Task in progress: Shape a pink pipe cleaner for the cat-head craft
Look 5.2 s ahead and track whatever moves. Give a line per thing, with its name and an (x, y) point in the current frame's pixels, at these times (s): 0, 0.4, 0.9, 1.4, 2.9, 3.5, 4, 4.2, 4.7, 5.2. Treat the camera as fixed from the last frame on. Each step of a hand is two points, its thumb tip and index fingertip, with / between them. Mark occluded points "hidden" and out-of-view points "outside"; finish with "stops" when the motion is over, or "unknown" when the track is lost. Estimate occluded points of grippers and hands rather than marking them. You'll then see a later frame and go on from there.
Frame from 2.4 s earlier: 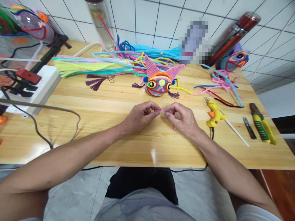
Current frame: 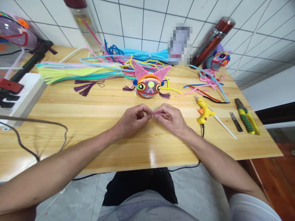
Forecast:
left hand: (152, 118)/(151, 117) (156, 118)/(151, 115) (153, 119)/(150, 117) (156, 118)/(151, 117) (150, 116)/(150, 117) (152, 120)/(150, 114) (149, 114)/(151, 115) (148, 113)/(150, 114) (149, 114)/(148, 115) (149, 115)/(148, 116)
right hand: (154, 115)/(154, 116) (155, 115)/(154, 117) (154, 115)/(154, 117) (156, 112)/(157, 114) (158, 113)/(157, 116) (157, 114)/(156, 116) (156, 113)/(154, 114) (157, 112)/(155, 114) stops

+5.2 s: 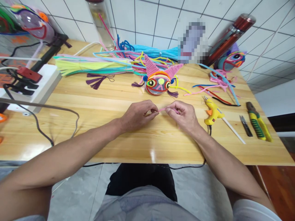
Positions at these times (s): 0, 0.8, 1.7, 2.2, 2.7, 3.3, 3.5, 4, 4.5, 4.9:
left hand: (157, 112)/(156, 113) (159, 112)/(158, 111) (150, 106)/(150, 109) (148, 101)/(148, 104) (158, 109)/(155, 104) (161, 117)/(159, 109) (160, 112)/(166, 107) (162, 112)/(158, 115) (160, 111)/(156, 115) (163, 113)/(159, 116)
right hand: (167, 109)/(165, 112) (163, 111)/(160, 113) (166, 113)/(163, 114) (168, 108)/(165, 109) (165, 108)/(165, 109) (165, 108)/(163, 109) (167, 105)/(165, 106) (166, 107)/(164, 106) (168, 106)/(168, 105) (174, 103)/(174, 108)

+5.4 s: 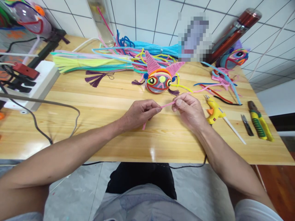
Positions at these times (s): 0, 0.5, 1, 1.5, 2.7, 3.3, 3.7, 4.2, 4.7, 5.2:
pink pipe cleaner: (163, 107) (162, 105) (163, 107) (166, 110) (167, 112) (172, 114) (164, 117) (165, 117) (166, 118) (162, 124)
left hand: (161, 110)/(158, 114) (160, 108)/(158, 112) (162, 112)/(163, 111) (164, 118)/(165, 116) (168, 126)/(155, 122) (162, 108)/(157, 116) (166, 119)/(168, 118) (166, 121)/(166, 120) (162, 123)/(164, 123) (167, 123)/(168, 120)
right hand: (176, 100)/(175, 103) (177, 102)/(173, 99) (173, 101)/(169, 104) (176, 96)/(174, 101) (180, 94)/(179, 99) (181, 94)/(179, 100) (172, 101)/(170, 104) (172, 100)/(170, 106) (168, 104)/(171, 109) (165, 105)/(168, 112)

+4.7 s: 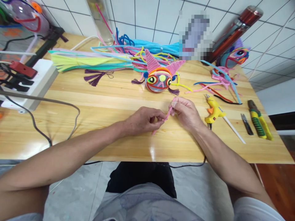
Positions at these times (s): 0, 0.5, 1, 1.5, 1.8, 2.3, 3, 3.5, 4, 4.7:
pink pipe cleaner: (166, 117) (162, 123) (165, 118) (168, 116) (168, 115) (170, 116) (170, 117) (171, 116) (168, 120) (168, 120)
left hand: (162, 122)/(164, 122) (167, 123)/(168, 119) (164, 121)/(166, 121) (165, 125)/(163, 124) (165, 125)/(162, 124) (164, 127)/(163, 127) (163, 130)/(159, 132) (164, 132)/(157, 134) (170, 127)/(166, 129) (169, 134)/(164, 132)
right hand: (168, 103)/(171, 108) (165, 104)/(168, 111) (167, 104)/(170, 109) (170, 103)/(173, 107) (170, 102)/(173, 106) (175, 97)/(178, 103) (176, 97)/(178, 103) (179, 96)/(180, 102) (174, 98)/(172, 104) (174, 99)/(171, 104)

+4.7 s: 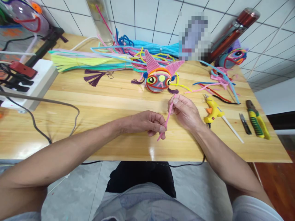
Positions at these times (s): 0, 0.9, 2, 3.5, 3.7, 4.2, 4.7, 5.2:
pink pipe cleaner: (167, 120) (169, 119) (171, 119) (173, 120) (169, 123) (159, 127) (166, 129) (165, 127)
left hand: (168, 134)/(164, 131) (169, 136)/(164, 135) (168, 136)/(155, 137) (170, 130)/(156, 133) (170, 116)/(163, 123) (169, 118)/(159, 124) (171, 122)/(159, 128) (170, 126)/(161, 130)
right hand: (173, 99)/(170, 104) (174, 97)/(173, 102) (180, 96)/(182, 102) (179, 95)/(182, 104) (173, 99)/(176, 107) (163, 104)/(167, 113) (165, 104)/(169, 112) (167, 103)/(171, 111)

